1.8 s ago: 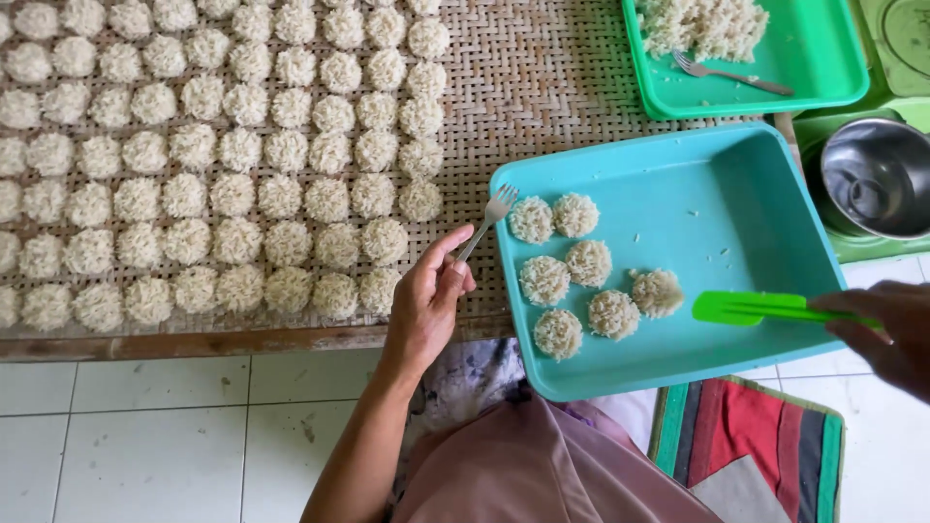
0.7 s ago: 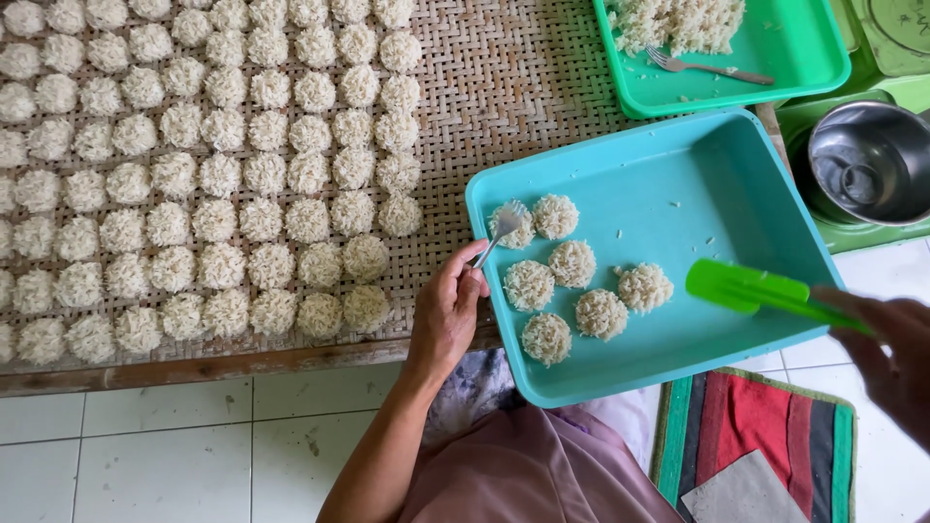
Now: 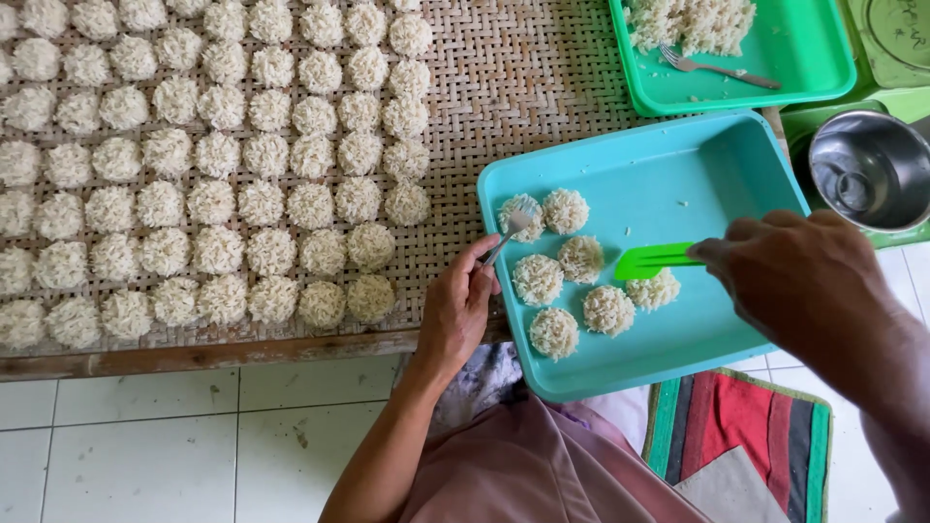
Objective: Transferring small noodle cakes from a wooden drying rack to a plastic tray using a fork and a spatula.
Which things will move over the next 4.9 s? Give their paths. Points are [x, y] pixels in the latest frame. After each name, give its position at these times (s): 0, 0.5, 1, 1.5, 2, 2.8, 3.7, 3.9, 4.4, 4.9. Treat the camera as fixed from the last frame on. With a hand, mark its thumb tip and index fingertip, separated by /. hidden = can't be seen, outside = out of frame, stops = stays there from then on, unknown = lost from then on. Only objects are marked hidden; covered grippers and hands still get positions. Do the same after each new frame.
green plastic spatula: [657, 259] [664, 230] [701, 329] [677, 310] [704, 335] [690, 332] [688, 273] [747, 262] [765, 235] [713, 229]
metal fork: [507, 235] [508, 232] [535, 223] [543, 228] [533, 225] [529, 227] [601, 252] [611, 249] [625, 239] [631, 237]
round white noodle cake: [652, 288] [652, 288] [656, 286] [657, 282] [658, 285] [661, 275] [676, 232] stops
left hand: [488, 272]/[498, 239] [490, 273]/[496, 239] [507, 270]/[510, 255] [513, 274]/[514, 256] [513, 273]/[510, 255] [512, 277]/[508, 257] [561, 283]/[575, 241] [573, 281]/[590, 243] [594, 263]/[603, 236] [591, 252]/[612, 233]
right hand: [740, 269]/[710, 250] [739, 242]/[713, 230] [799, 366]/[775, 340] [764, 371]/[745, 330] [793, 416]/[750, 354] [799, 406]/[752, 352] [744, 344]/[730, 312] [807, 330]/[789, 304] [823, 296]/[801, 261] [811, 291]/[766, 250]

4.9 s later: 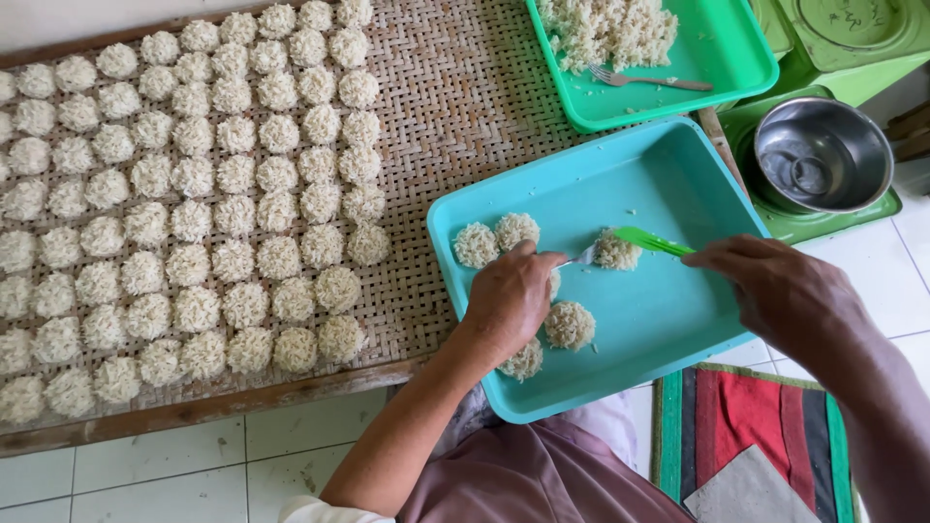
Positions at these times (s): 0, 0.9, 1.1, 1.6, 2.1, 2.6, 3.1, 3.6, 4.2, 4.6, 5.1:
green plastic spatula: [654, 243] [619, 256] [648, 252] [643, 248] [679, 236] [679, 276] [659, 263] [633, 271] [620, 261] [668, 250] [681, 250]
metal fork: [575, 260] [548, 247] [560, 261] [575, 261] [570, 262] [568, 259] [558, 254] [540, 260] [550, 251] [559, 260] [560, 261]
left hand: [540, 279]/[558, 258] [523, 261]/[523, 263] [533, 273]/[537, 268] [550, 270]/[553, 267] [546, 269]/[550, 264] [543, 266]/[550, 259] [526, 267]/[534, 259] [508, 275]/[516, 263] [524, 267]/[528, 255] [534, 275]/[537, 266] [535, 275]/[538, 265]
right hand: [757, 294]/[706, 258] [685, 267]/[660, 255] [727, 267]/[698, 246] [721, 280]/[695, 258] [756, 271]/[728, 251] [764, 308]/[730, 281] [752, 301]/[715, 279] [704, 315]/[673, 289] [680, 299]/[661, 274] [746, 301]/[720, 269] [752, 302]/[728, 264]

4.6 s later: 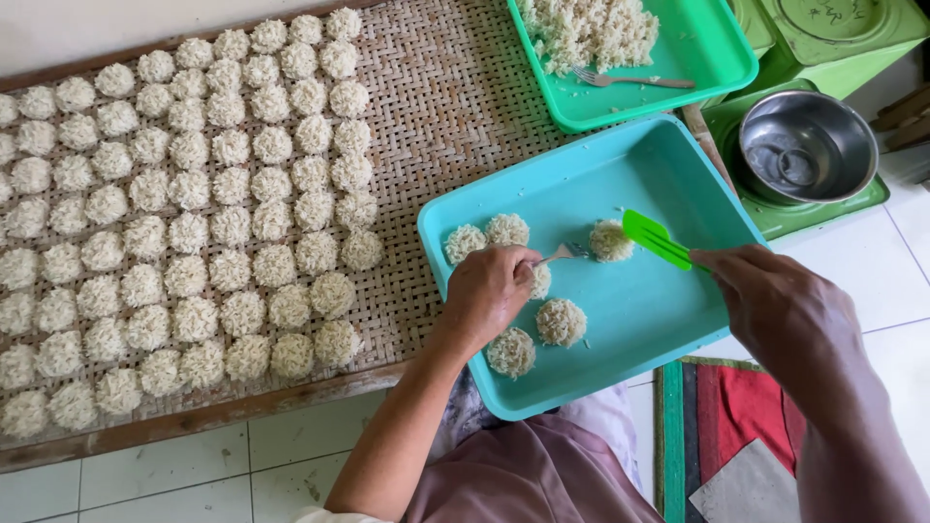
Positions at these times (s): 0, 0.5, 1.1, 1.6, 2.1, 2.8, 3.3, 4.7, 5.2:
green plastic spatula: [660, 241] [673, 240] [642, 230] [706, 211] [654, 239] [443, 239] [413, 256] [361, 282] [372, 314]
metal fork: [555, 256] [556, 256] [554, 255] [562, 270] [558, 271] [332, 338] [341, 356] stops
round white noodle cake: [612, 241] [608, 241] [626, 249] [614, 246] [608, 252] [395, 280] [385, 304] [370, 313] [378, 298]
left hand: [530, 271]/[534, 263] [531, 270]/[534, 261] [522, 272]/[530, 263] [531, 284]/[539, 276] [524, 285]/[536, 274] [308, 380]/[313, 351] [321, 385]/[330, 368] [316, 394]/[323, 377] [316, 392]/[325, 376]
right hand: [738, 287]/[711, 257] [744, 289]/[719, 252] [723, 238]/[688, 224] [784, 194]/[769, 194] [708, 206]/[693, 214] [486, 188]/[470, 197] [414, 204]/[421, 213] [405, 243]/[377, 246] [431, 287]/[396, 282]

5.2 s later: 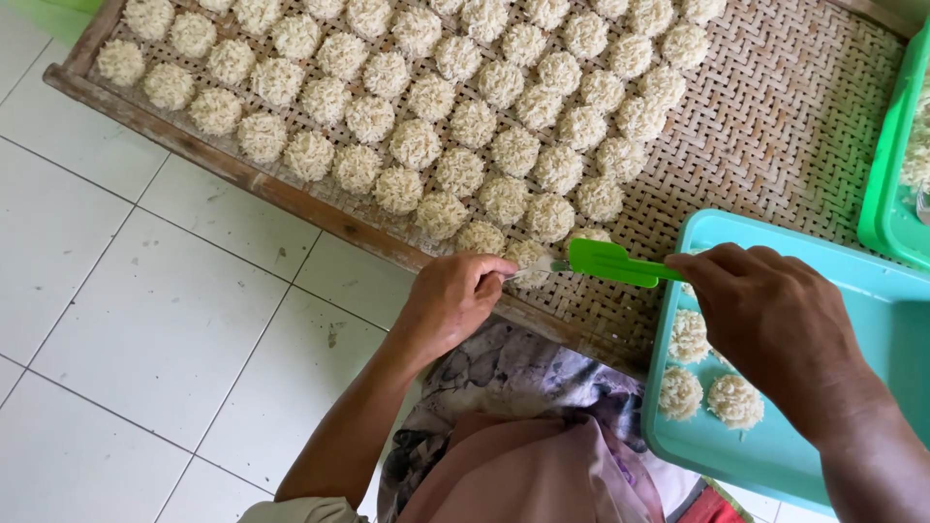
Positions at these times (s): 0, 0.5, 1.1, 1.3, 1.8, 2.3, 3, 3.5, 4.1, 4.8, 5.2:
green plastic spatula: [618, 264] [621, 275] [877, 357] [841, 353] [784, 329] [873, 354] outside outside [919, 331] outside outside
metal fork: [535, 269] [520, 250] [645, 290] [676, 282] [730, 279] [742, 281] [791, 322] [793, 314] [796, 318] [808, 317] [812, 309]
round white noodle cake: [748, 290] [748, 290] [748, 290] [748, 290] [751, 290] [842, 319] [913, 346] [915, 346] [894, 342] [879, 333] [844, 340]
left hand: [495, 283]/[506, 273] [478, 273]/[494, 257] [601, 321]/[606, 293] [632, 313]/[633, 294] [683, 306]/[678, 292] [686, 298]/[692, 281] [751, 318]/[753, 304] [756, 311]/[753, 301] [759, 315]/[757, 305] [772, 313]/[770, 304] [773, 307]/[768, 299]
right hand: [710, 290]/[677, 259] [712, 303]/[679, 275] outside [921, 411]/[919, 385] [840, 376]/[836, 349] outside outside outside outside outside outside

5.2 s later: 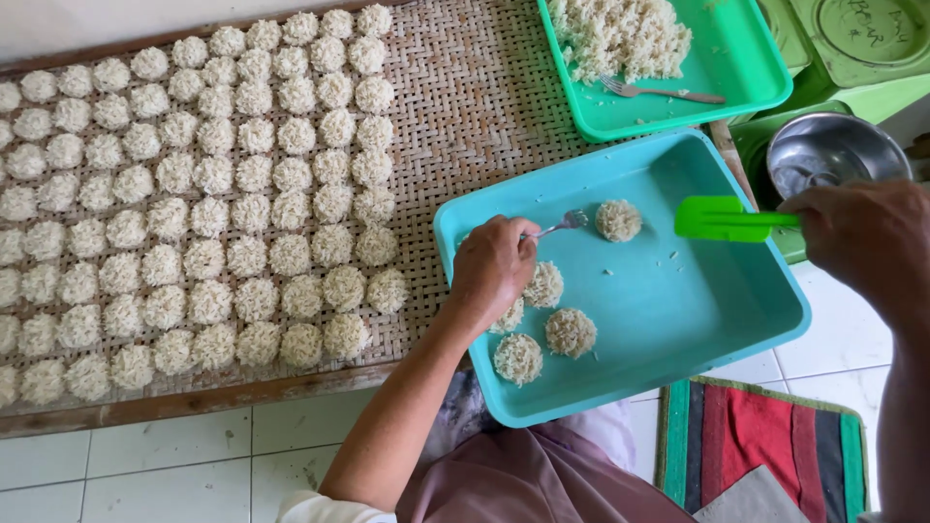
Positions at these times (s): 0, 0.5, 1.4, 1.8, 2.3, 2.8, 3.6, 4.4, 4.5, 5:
green plastic spatula: [727, 219] [664, 223] [437, 315] [422, 307] [400, 308] [679, 163] [812, 237] [615, 200] [607, 191] [549, 180]
metal fork: [559, 225] [561, 223] [326, 416] [324, 410] [326, 405] [412, 332] [569, 243] [507, 218] [504, 218] [502, 229]
light blue plastic tray: [619, 275] [619, 275] [619, 275] [619, 275] [619, 275] [619, 275] [689, 236] [679, 250] stops
round white noodle cake: [618, 221] [607, 216] [410, 345] [401, 341] [405, 331] stops
round white noodle cake: [473, 252] [473, 252] [473, 252] [473, 252] [473, 252] [473, 252] [473, 252] [473, 252] [538, 215] [514, 225]
left hand: [531, 245]/[530, 238] [537, 244]/[537, 235] [310, 455]/[311, 431] [309, 450]/[313, 428] [311, 443]/[312, 420] [377, 385]/[384, 373] [537, 281]/[531, 279] [493, 267]/[501, 259] [491, 272]/[500, 263] [493, 282]/[507, 270]
right hand: [814, 213]/[790, 211] [733, 224]/[719, 220] [470, 274]/[451, 278] [461, 274]/[439, 269] [447, 275]/[420, 269] [776, 146]/[753, 141] [868, 270]/[877, 277] [672, 186]/[669, 185] [668, 177]/[661, 173] [600, 160]/[578, 157]

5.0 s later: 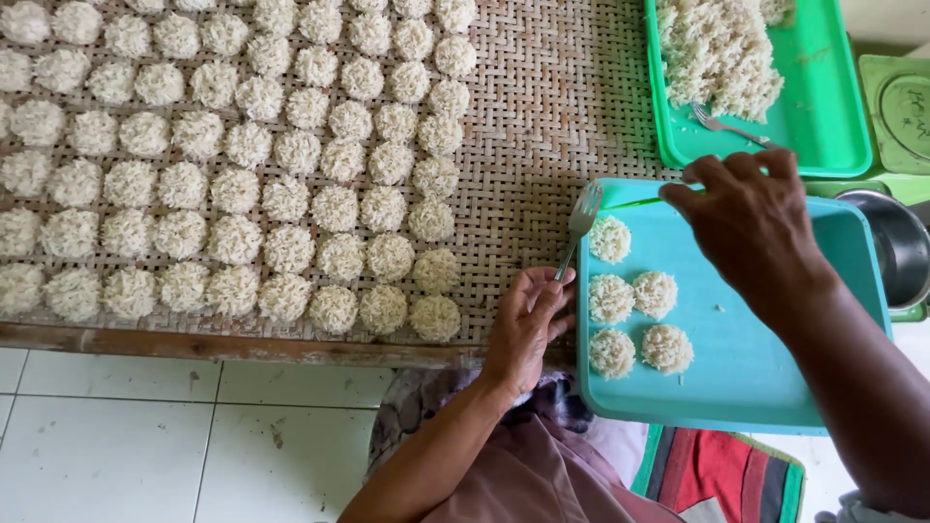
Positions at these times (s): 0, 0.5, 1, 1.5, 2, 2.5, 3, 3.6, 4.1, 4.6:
green plastic spatula: [634, 203] [640, 228] [681, 240] [661, 244] [641, 212] [676, 221] [720, 239] [648, 240] [637, 262] [526, 295]
metal fork: [574, 238] [581, 241] [584, 242] [586, 243] [574, 241] [579, 241] [579, 224] [598, 222] [466, 243] [398, 321]
light blue plastic tray: [738, 305] [740, 309] [741, 308] [740, 308] [736, 307] [734, 306] [741, 305] [743, 310] [704, 303] [704, 303]
round white noodle cake: [609, 240] [629, 253] [622, 226] [627, 225] [630, 227] [630, 238] [634, 239] [614, 234] [580, 275] [466, 327]
left hand: [555, 289]/[561, 279] [561, 293]/[568, 283] [563, 295]/[568, 285] [562, 294]/[566, 287] [555, 293]/[558, 282] [558, 291]/[561, 283] [556, 265]/[556, 257] [573, 266]/[575, 260] [427, 290]/[430, 267] [367, 361]/[370, 339]
right hand: [694, 199]/[671, 190] [710, 213]/[685, 211] [771, 250]/[730, 224] [746, 242]/[711, 220] [704, 221]/[691, 217] [735, 231]/[716, 228] [795, 252]/[775, 241] [707, 241]/[680, 234] [691, 242]/[663, 235] [565, 265]/[543, 260]

